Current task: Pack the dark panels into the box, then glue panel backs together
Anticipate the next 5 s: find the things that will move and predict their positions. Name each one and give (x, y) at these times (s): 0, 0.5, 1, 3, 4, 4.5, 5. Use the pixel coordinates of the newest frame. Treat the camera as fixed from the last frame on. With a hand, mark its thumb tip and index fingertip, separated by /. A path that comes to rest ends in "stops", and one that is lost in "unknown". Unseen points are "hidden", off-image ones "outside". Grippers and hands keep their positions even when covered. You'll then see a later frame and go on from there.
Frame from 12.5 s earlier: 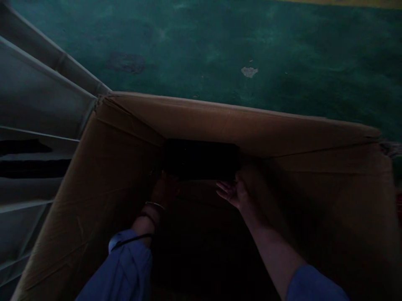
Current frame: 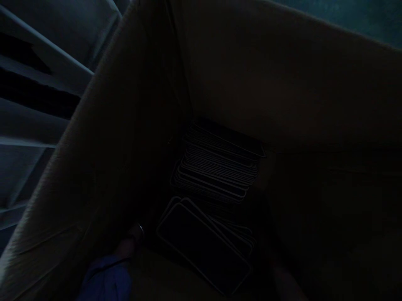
thick stack of dark panels: (217, 161) (217, 162) (217, 164) (219, 142) stops

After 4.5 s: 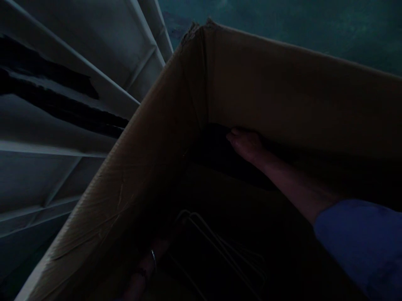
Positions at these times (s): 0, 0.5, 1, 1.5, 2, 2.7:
right hand: (232, 140)/(228, 140) (233, 141)/(228, 141) (236, 138)/(232, 137) (231, 166)/(231, 168) (230, 162)/(230, 164) (231, 157)/(231, 160)

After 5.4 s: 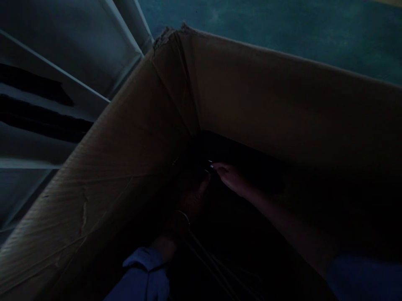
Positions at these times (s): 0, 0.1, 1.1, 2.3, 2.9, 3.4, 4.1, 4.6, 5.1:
left hand: (209, 192)/(210, 178) (207, 191)/(210, 176) (211, 193)/(209, 180) (204, 187)/(210, 171) (210, 188)/(211, 171) (207, 184)/(209, 169) (208, 183)/(212, 168) (206, 183)/(212, 168) (205, 184)/(212, 168)
right hand: (218, 169)/(208, 167) (215, 169)/(206, 166) (213, 157)/(203, 145) (230, 167)/(230, 157) (229, 169)/(221, 161) (227, 169)/(219, 161) (227, 167)/(220, 158) (224, 168)/(221, 156) (223, 170)/(221, 156)

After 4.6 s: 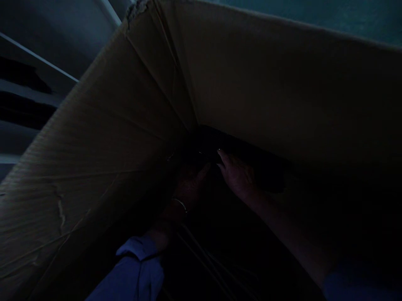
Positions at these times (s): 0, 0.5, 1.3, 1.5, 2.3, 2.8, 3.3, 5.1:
thick stack of dark panels: (232, 159) (232, 158) (233, 158) (232, 158) (234, 160) (225, 163) (226, 163) (231, 161)
right hand: (221, 164)/(219, 152) (220, 167)/(219, 152) (223, 166)/(219, 153) (223, 166)/(219, 153) (215, 161)/(207, 151) (198, 152)/(184, 141) (197, 152)/(187, 148) unknown

